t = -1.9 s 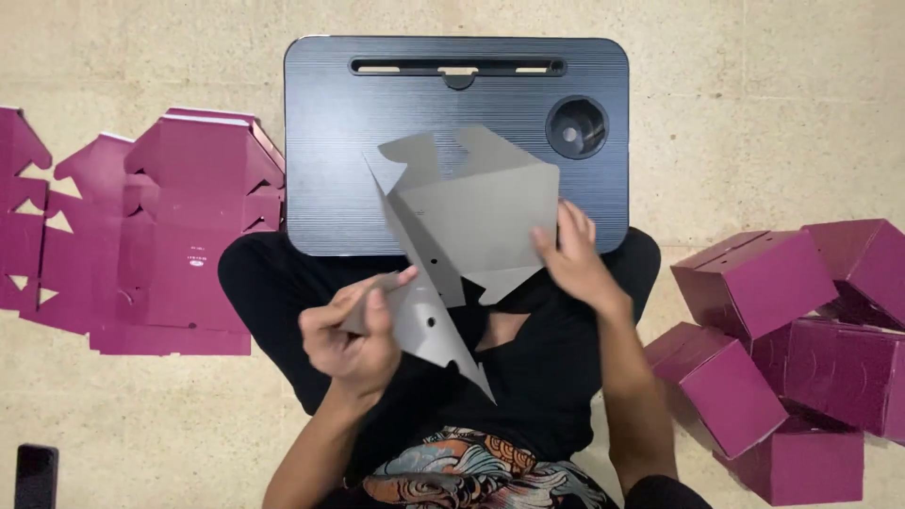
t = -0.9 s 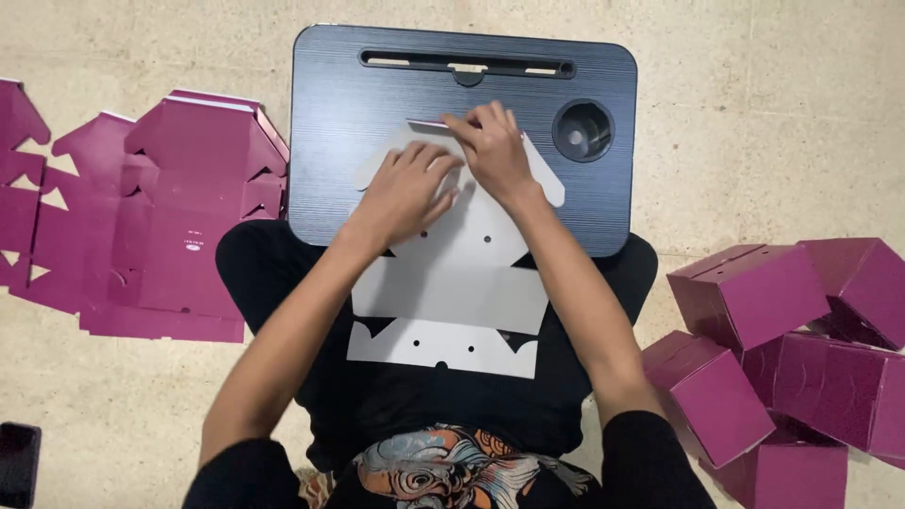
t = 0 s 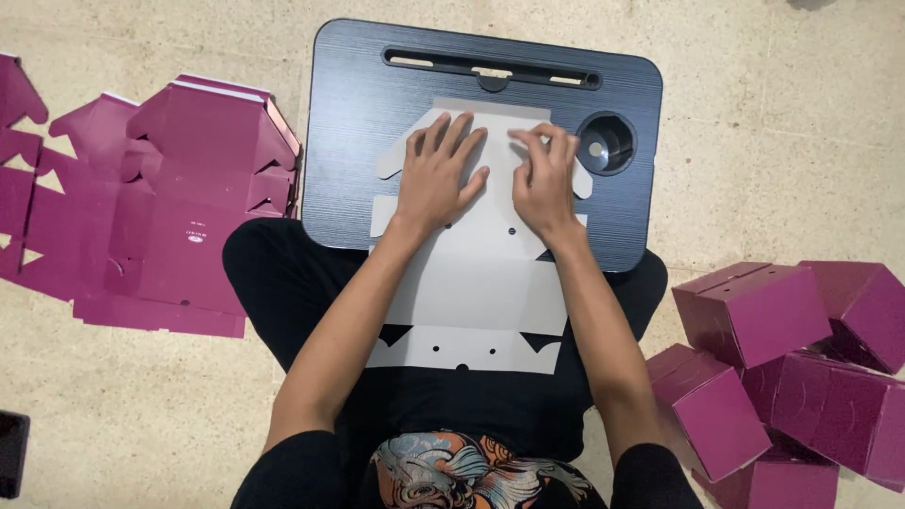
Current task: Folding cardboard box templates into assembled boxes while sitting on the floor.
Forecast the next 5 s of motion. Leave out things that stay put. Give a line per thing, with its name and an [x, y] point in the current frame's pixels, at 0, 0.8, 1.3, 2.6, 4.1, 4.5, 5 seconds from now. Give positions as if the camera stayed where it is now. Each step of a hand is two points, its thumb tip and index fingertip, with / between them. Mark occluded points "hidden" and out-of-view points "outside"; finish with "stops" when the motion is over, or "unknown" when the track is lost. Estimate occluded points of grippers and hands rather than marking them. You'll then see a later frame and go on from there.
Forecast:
left hand: [490, 172]/[486, 132] [489, 176]/[502, 146] [481, 163]/[481, 128] [479, 155]/[487, 126] [457, 147]/[457, 104] [446, 144]/[454, 105] [477, 145]/[459, 93]
right hand: [528, 156]/[514, 131] [511, 158]/[501, 137] [500, 152]/[503, 123] [493, 141]/[499, 98] [498, 126]/[508, 117] [478, 125]/[479, 108] [521, 136]/[527, 111]

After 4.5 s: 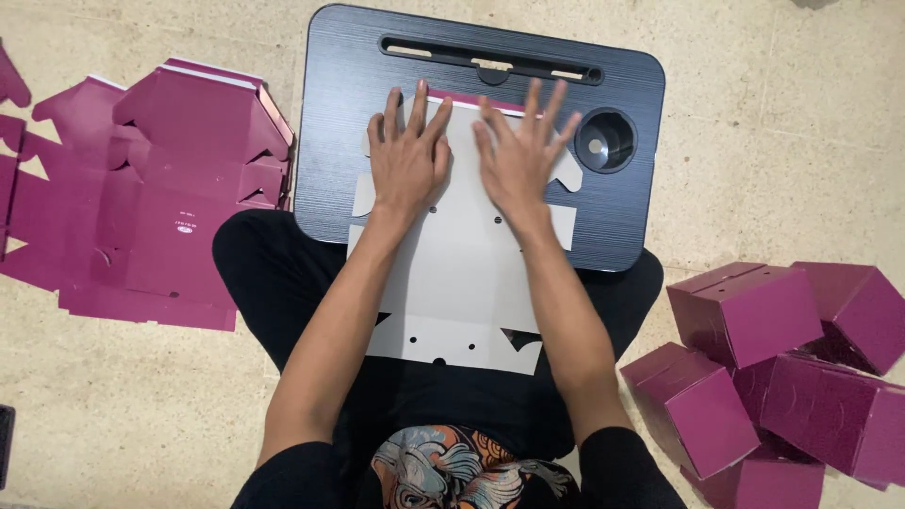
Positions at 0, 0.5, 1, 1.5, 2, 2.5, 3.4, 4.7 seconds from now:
left hand: [441, 140]/[451, 101] [473, 141]/[456, 88] [514, 145]/[520, 107] [468, 151]/[462, 101] [468, 158]/[452, 97] [458, 151]/[439, 96] [449, 147]/[442, 96] [442, 143]/[434, 95]
right hand: [474, 122]/[476, 104] [519, 134]/[525, 108] [521, 134]/[527, 106] [534, 125]/[536, 101] [489, 126]/[490, 99] [487, 136]/[491, 107] [465, 128]/[465, 104] [513, 133]/[508, 115]

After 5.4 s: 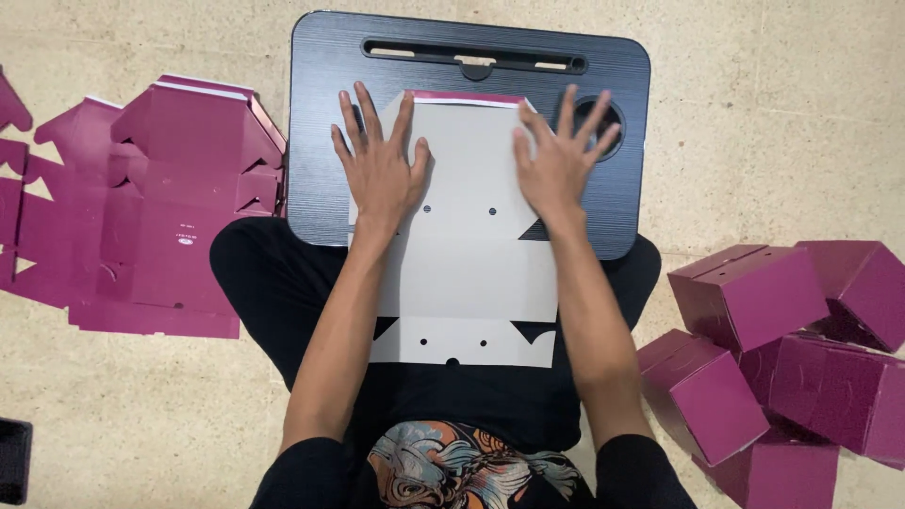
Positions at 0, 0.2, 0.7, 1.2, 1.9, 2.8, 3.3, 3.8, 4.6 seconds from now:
left hand: [422, 142]/[411, 90] [445, 139]/[424, 85] [512, 139]/[513, 88] [415, 141]/[409, 87] [416, 135]/[405, 87] [415, 140]/[406, 91] [418, 140]/[406, 91] [415, 141]/[405, 92] [456, 163]/[463, 123]
right hand: [508, 132]/[510, 110] [527, 139]/[527, 108] [525, 138]/[523, 100] [523, 137]/[513, 102] [438, 125]/[436, 93] [491, 123]/[497, 103] [424, 121]/[420, 91] [521, 133]/[520, 108] [558, 142]/[552, 122]

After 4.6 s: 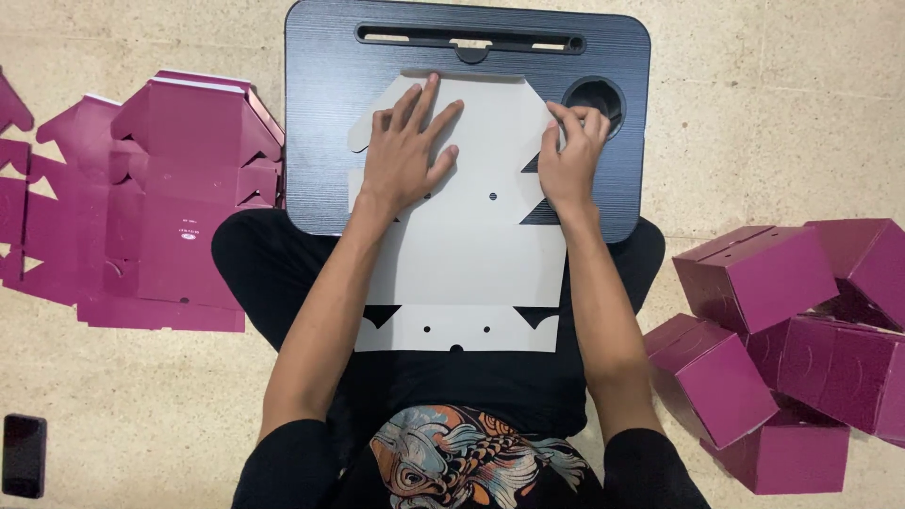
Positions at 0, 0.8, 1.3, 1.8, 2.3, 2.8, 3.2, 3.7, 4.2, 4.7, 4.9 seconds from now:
left hand: [455, 147]/[461, 107] [465, 147]/[449, 90] [478, 157]/[501, 124] [494, 168]/[511, 125] [496, 168]/[513, 133] [496, 161]/[514, 133] [492, 161]/[514, 132] [479, 152]/[501, 127] [482, 140]/[495, 101] [467, 138]/[485, 98] [470, 139]/[489, 102]
right hand: [558, 123]/[551, 103] [530, 136]/[547, 110] [530, 137]/[552, 118] [568, 128]/[570, 137] [568, 130]/[569, 136] [572, 134]/[565, 128] [550, 157]/[527, 130] [517, 168]/[512, 141] [511, 176]/[507, 150] [510, 175]/[512, 151] [505, 173]/[542, 104]

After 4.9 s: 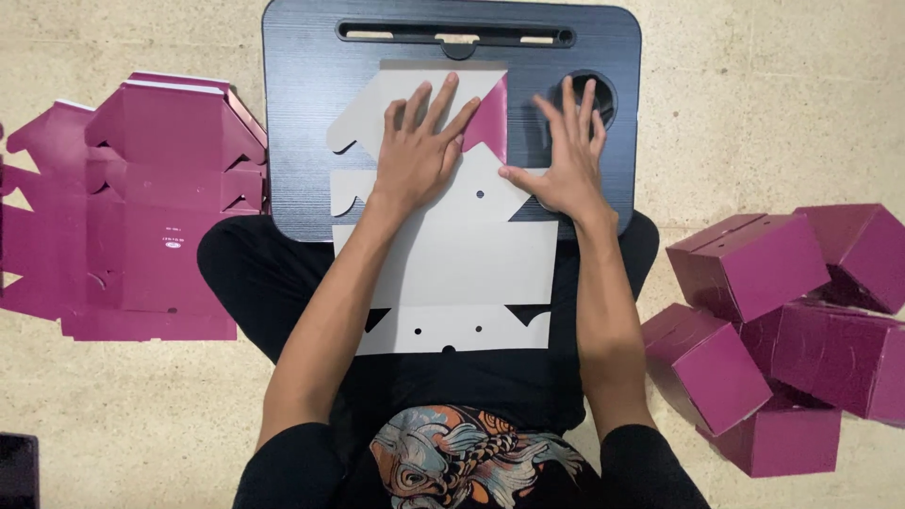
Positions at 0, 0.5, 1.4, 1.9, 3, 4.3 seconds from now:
right hand: [496, 170]/[531, 97] [496, 157]/[555, 81] [507, 77]/[551, 29] [502, 98]/[543, 45] [509, 80]/[553, 17] [499, 137]/[543, 75]

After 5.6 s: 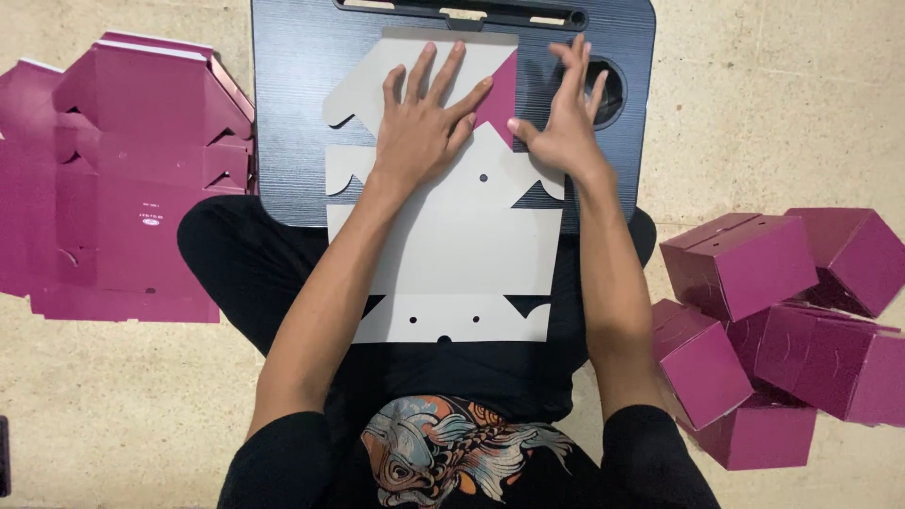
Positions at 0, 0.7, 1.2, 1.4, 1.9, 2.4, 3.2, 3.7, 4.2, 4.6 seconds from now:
left hand: [473, 115]/[493, 74] [474, 114]/[495, 74] [476, 116]/[494, 74] [475, 113]/[496, 75] [478, 117]/[496, 75] [478, 116]/[496, 75] [477, 116]/[497, 73] [472, 110]/[493, 70] [449, 84]/[463, 53] [450, 90]/[464, 73]
right hand: [499, 121]/[545, 48] [505, 88]/[550, 16] [501, 119]/[549, 32] [515, 77]/[548, 7] [519, 49]/outside [498, 144]/[538, 70] [519, 54]/outside [505, 127]/[546, 61] [464, 194]/[449, 181] [446, 153]/[452, 87]

